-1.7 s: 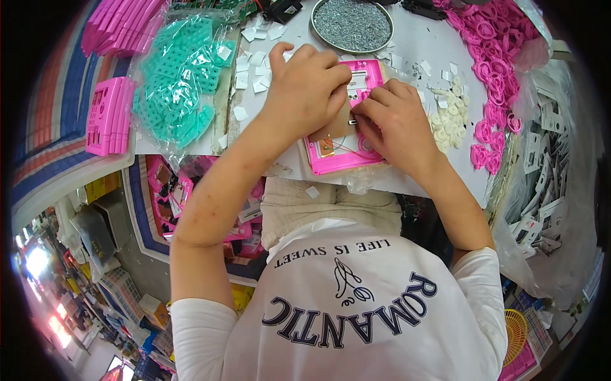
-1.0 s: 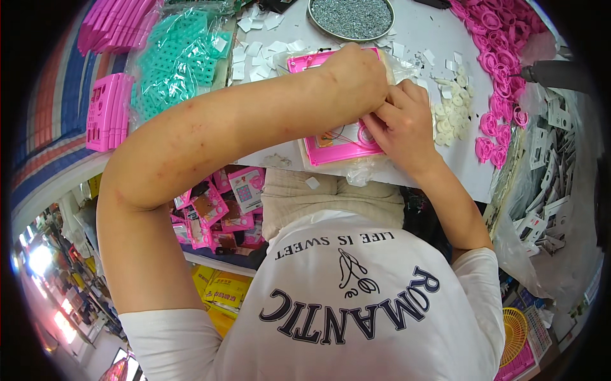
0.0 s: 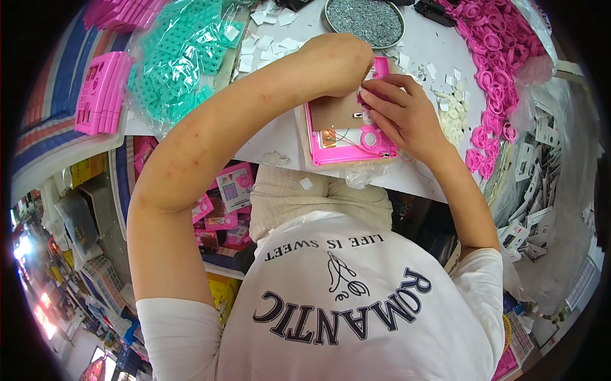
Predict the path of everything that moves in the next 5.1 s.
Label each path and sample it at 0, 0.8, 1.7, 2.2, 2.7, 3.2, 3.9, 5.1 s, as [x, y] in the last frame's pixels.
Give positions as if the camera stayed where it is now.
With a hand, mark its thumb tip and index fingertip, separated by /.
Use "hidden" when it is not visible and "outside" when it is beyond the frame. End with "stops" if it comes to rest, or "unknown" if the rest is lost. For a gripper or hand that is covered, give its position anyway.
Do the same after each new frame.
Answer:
left hand: [350, 81]/[348, 77] [356, 61]/[362, 56] [345, 63]/[345, 59] [352, 79]/[349, 75] [350, 82]/[348, 79] [347, 84]/[345, 83] [355, 82]/[352, 77] [340, 75]/[347, 67]
right hand: [373, 111]/[367, 99] [375, 116]/[367, 95] [366, 88]/[370, 82] [379, 89]/[381, 80] [384, 91]/[385, 82] [382, 99]/[382, 88] [384, 100]/[386, 89] [385, 108]/[376, 92]

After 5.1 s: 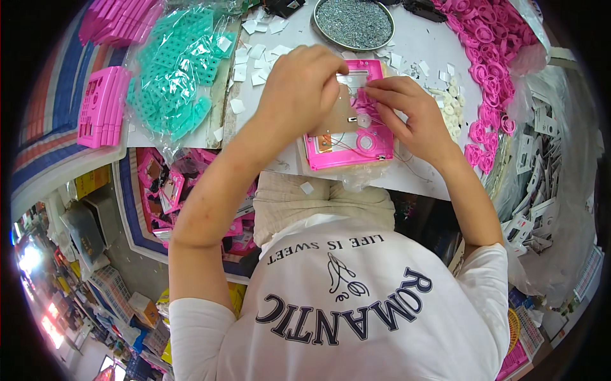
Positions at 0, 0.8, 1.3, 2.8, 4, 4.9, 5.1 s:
black plastic roller mechanism: hidden hidden hidden [374, 65] [359, 103] [338, 107] [337, 105]
left hand: [331, 77]/[339, 68] [323, 63]/[314, 56] [331, 79]/[326, 74] [313, 79]/[312, 74] [342, 94]/[339, 86] [324, 100]/[320, 92] [325, 95]/[318, 88]
right hand: [379, 107]/[370, 92] [374, 112]/[364, 94] [352, 95]/[343, 70] [367, 80]/[367, 45] [375, 124]/[366, 89] [358, 126]/[351, 90] [358, 125]/[350, 90]

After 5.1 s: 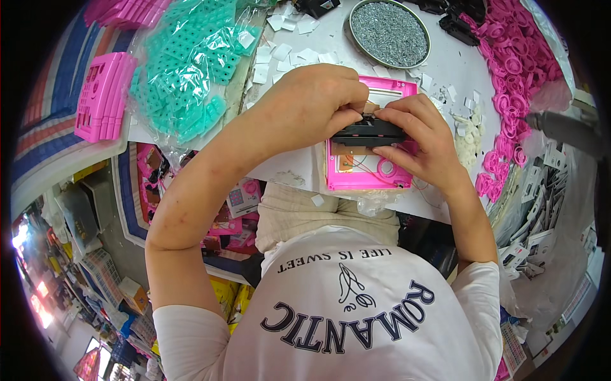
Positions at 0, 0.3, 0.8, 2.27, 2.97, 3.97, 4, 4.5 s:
black plastic roller mechanism: [368, 131] [368, 132] [366, 132] [363, 139] [384, 124] [384, 124] [384, 124] [371, 129]
gray electric screwdriver: [571, 131] [571, 131] [571, 131] [571, 131] [571, 131] [534, 212] [533, 212] [523, 164]
left hand: [355, 116]/[349, 107] [354, 119]/[347, 108] [351, 119]/[349, 107] [352, 119]/[345, 114] [380, 36]/[373, 32] [377, 144]/[390, 136] [377, 145]/[391, 137] [349, 153]/[348, 127]
right hand: [381, 149]/[382, 113] [382, 152]/[380, 115] [383, 151]/[379, 115] [385, 146]/[367, 122] [403, 162]/[403, 124] [540, 291]/[542, 217] [538, 290]/[539, 215] [520, 184]/[537, 121]

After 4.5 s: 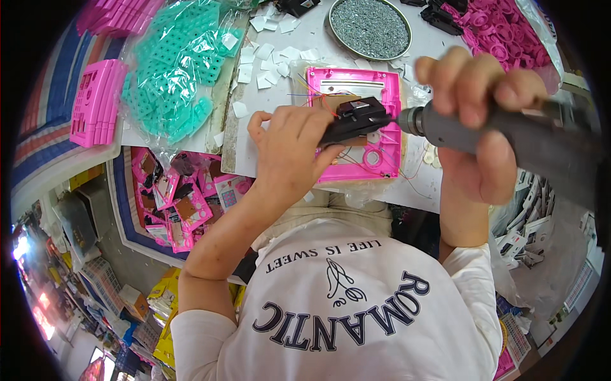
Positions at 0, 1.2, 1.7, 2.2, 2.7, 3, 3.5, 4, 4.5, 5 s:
black plastic roller mechanism: [355, 121] [349, 129] [351, 132] [353, 129] [360, 88] [354, 85] [358, 82] [359, 80] [359, 80] [367, 81]
gray electric screwdriver: [506, 138] [463, 130] [460, 163] hidden hidden hidden hidden hidden [548, 118] [530, 87]
left hand: [335, 146]/[332, 120] [326, 146]/[337, 117] [334, 152]/[341, 122] [324, 146]/[335, 118] [337, 135]/[323, 82] [339, 134]/[337, 89] [332, 111]/[333, 87] [373, 28]/[369, 28] [373, 105]/[381, 100] [370, 92]/[366, 80]
right hand: [503, 156]/[512, 86] [396, 134]/[416, 87] [357, 157]/[380, 123] [378, 176]/[382, 52] [378, 68]/[381, 75] [374, 96]/[372, 72] [374, 98]/[373, 74] [573, 126]/[528, 23] [529, 114]/[516, 69] [484, 61]/[475, 31]

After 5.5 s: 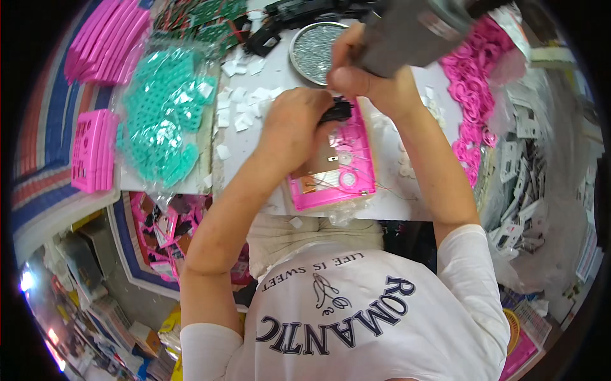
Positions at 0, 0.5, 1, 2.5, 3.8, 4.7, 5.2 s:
pink toy panel with circuit board: [331, 155] [192, 258] hidden hidden hidden hidden hidden
black plastic roller mechanism: [334, 111] [176, 247] hidden hidden hidden hidden hidden
gray electric screwdriver: [406, 33] [469, 42] stops
pink plastic knob: hidden hidden [387, 153] [340, 156] [345, 155] stops
pink toy panel frame: [86, 150] [86, 150] [86, 150] [91, 152] [290, 128] [348, 128] [336, 148]
white printed faceplate: hidden hidden hidden hidden [527, 158] [282, 146] [304, 170]
left hand: [333, 126]/[328, 106] [178, 267]/[159, 237] [315, 196]/[319, 173] [93, 135]/[69, 115] [238, 186]/[240, 132] [302, 172]/[208, 120] [323, 193]/[242, 119]
right hand: [334, 68]/[334, 57] [439, 57]/[445, 54] [395, 161]/[398, 155] [353, 175]/[352, 167] [536, 196]/[537, 172] [339, 163]/[338, 136] [373, 143]/[340, 120]

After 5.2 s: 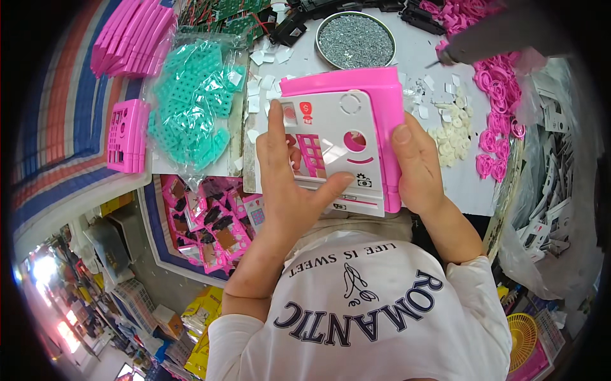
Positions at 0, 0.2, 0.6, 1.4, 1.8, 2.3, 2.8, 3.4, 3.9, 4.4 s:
pink toy panel frame: [358, 129] [358, 131] [342, 129] [312, 111] [319, 113] [326, 122] [335, 111] [380, 129] [351, 138] [352, 132]
white printed faceplate: [329, 152] [330, 156] [324, 150] [304, 128] [315, 127] [322, 137] [331, 127] [363, 146] [349, 161] [342, 105]
left hand: [349, 177]/[268, 104] [349, 180]/[268, 115] [343, 169]/[257, 108] [254, 143]/[214, 118] [246, 128]/[236, 99] [246, 100]/[269, 103] [272, 125]/[292, 114] [312, 165]/[337, 150] [315, 195]/[334, 171] [352, 187]/[362, 151]
right hand: [395, 125]/[364, 104] [384, 133]/[359, 112] [375, 127]/[346, 122] [367, 188]/[352, 161] [384, 181]/[368, 147] [374, 187]/[361, 160] [378, 180]/[365, 154] [409, 101]/[395, 80] [378, 152]/[370, 104] [461, 91]/[460, 82]

